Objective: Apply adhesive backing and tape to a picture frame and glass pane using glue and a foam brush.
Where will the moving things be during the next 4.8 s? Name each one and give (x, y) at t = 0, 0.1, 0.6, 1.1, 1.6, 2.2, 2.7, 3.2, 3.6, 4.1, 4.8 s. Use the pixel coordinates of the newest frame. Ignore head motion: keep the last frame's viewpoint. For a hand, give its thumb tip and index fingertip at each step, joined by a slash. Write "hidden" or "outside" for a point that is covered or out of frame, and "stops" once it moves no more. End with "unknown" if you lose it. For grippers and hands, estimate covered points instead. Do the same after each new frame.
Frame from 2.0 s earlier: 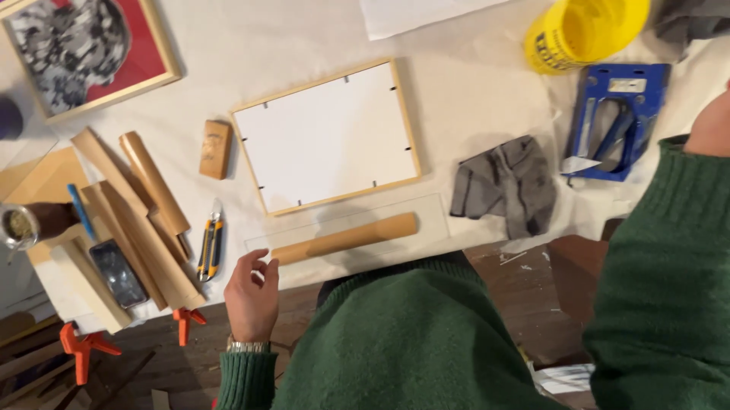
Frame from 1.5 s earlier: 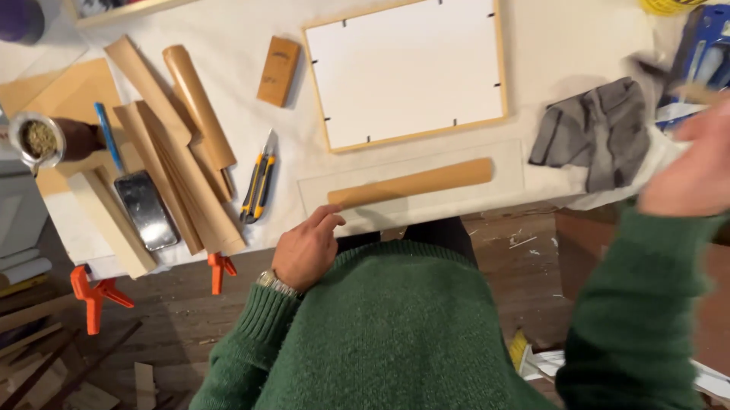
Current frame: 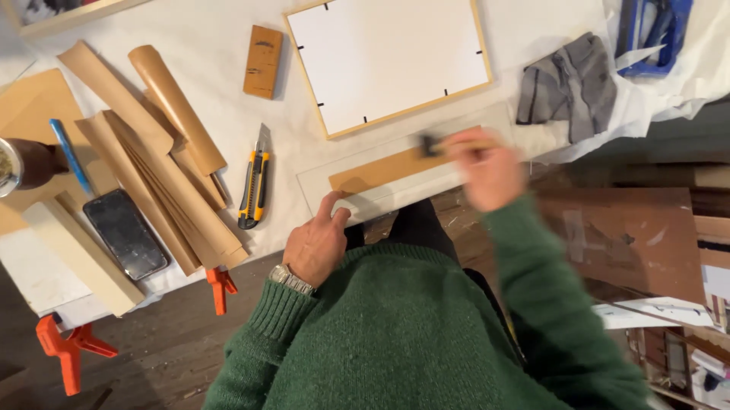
black foam brush with wooden handle: (454, 146) (414, 164) (450, 159) (401, 184) (370, 185) (396, 156) (535, 123) (502, 144) (482, 146) outside outside
brown paper tape strip: (399, 165) (408, 161) (405, 165) (416, 156) stops
left hand: (339, 233)/(344, 215) (338, 231)/(344, 215) (334, 228)/(340, 213) (314, 236)/(316, 223) (312, 246)/(305, 229) (309, 246)/(304, 233) (309, 246)/(304, 232) (312, 246)/(307, 224) (312, 240)/(305, 220) (321, 236)/(307, 222) (318, 236)/(299, 219)
right hand: (459, 146)/(455, 143) (431, 160)/(428, 156) (461, 159)/(458, 156) (393, 205)/(398, 199) (369, 201)/(379, 201) (385, 168)/(394, 172) (511, 122)/(523, 125) (471, 139)/(481, 147) (477, 152)/(476, 152) (729, 11)/outside (578, 87)/(562, 94)

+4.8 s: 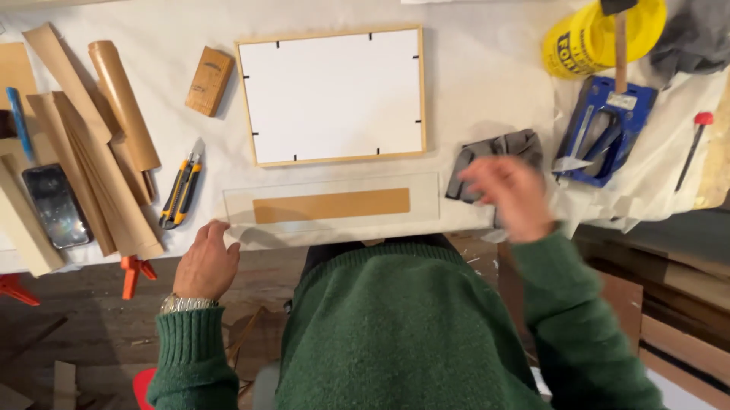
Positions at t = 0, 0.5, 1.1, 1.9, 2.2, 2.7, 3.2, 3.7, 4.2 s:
brown paper tape strip: (332, 206) (332, 206) (332, 206) (321, 206) (306, 193) (321, 136) (327, 143) stops
left hand: (236, 245)/(224, 225) (229, 237)/(223, 221) (224, 239)/(219, 224) (237, 243)/(231, 227) (270, 240)/(256, 210) (269, 173)/(253, 153) (248, 148)/(227, 130) (256, 149)/(238, 131) (336, 196)/(294, 153)
right hand: (488, 166)/(478, 167) (421, 204)/(419, 204) (430, 215)/(434, 209) (413, 205)/(409, 203) (388, 182)/(388, 176) (418, 128)/(421, 126) stops

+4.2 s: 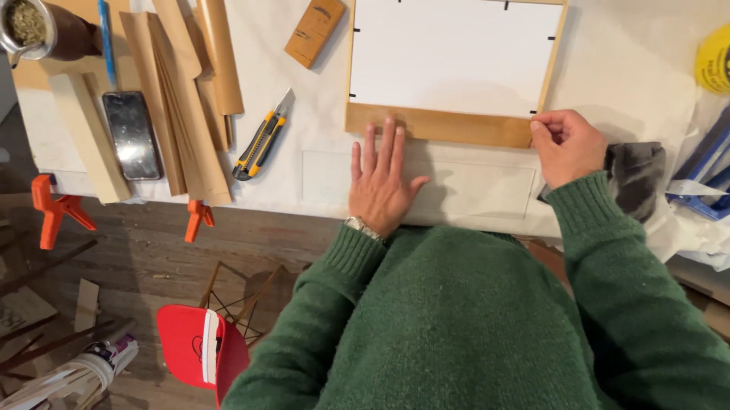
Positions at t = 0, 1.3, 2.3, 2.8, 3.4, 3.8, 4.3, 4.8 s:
brown paper tape strip: (439, 125) (444, 127) (450, 129) (459, 126) (461, 129) (435, 123) stops
left hand: (429, 180)/(396, 126) (430, 176)/(399, 125) (533, 234)/(531, 172) (508, 192)/(488, 138) (515, 195)/(493, 142) (584, 266)/(607, 221) (328, 105)/(321, 108) (340, 90)/(342, 99)
right hand: (535, 123)/(538, 121) (541, 125)/(543, 124) (552, 126)/(551, 126) (549, 138)/(559, 126) (555, 138)/(566, 128) (643, 164)/(651, 162) (520, 165)/(530, 161) (400, 133)/(404, 130)

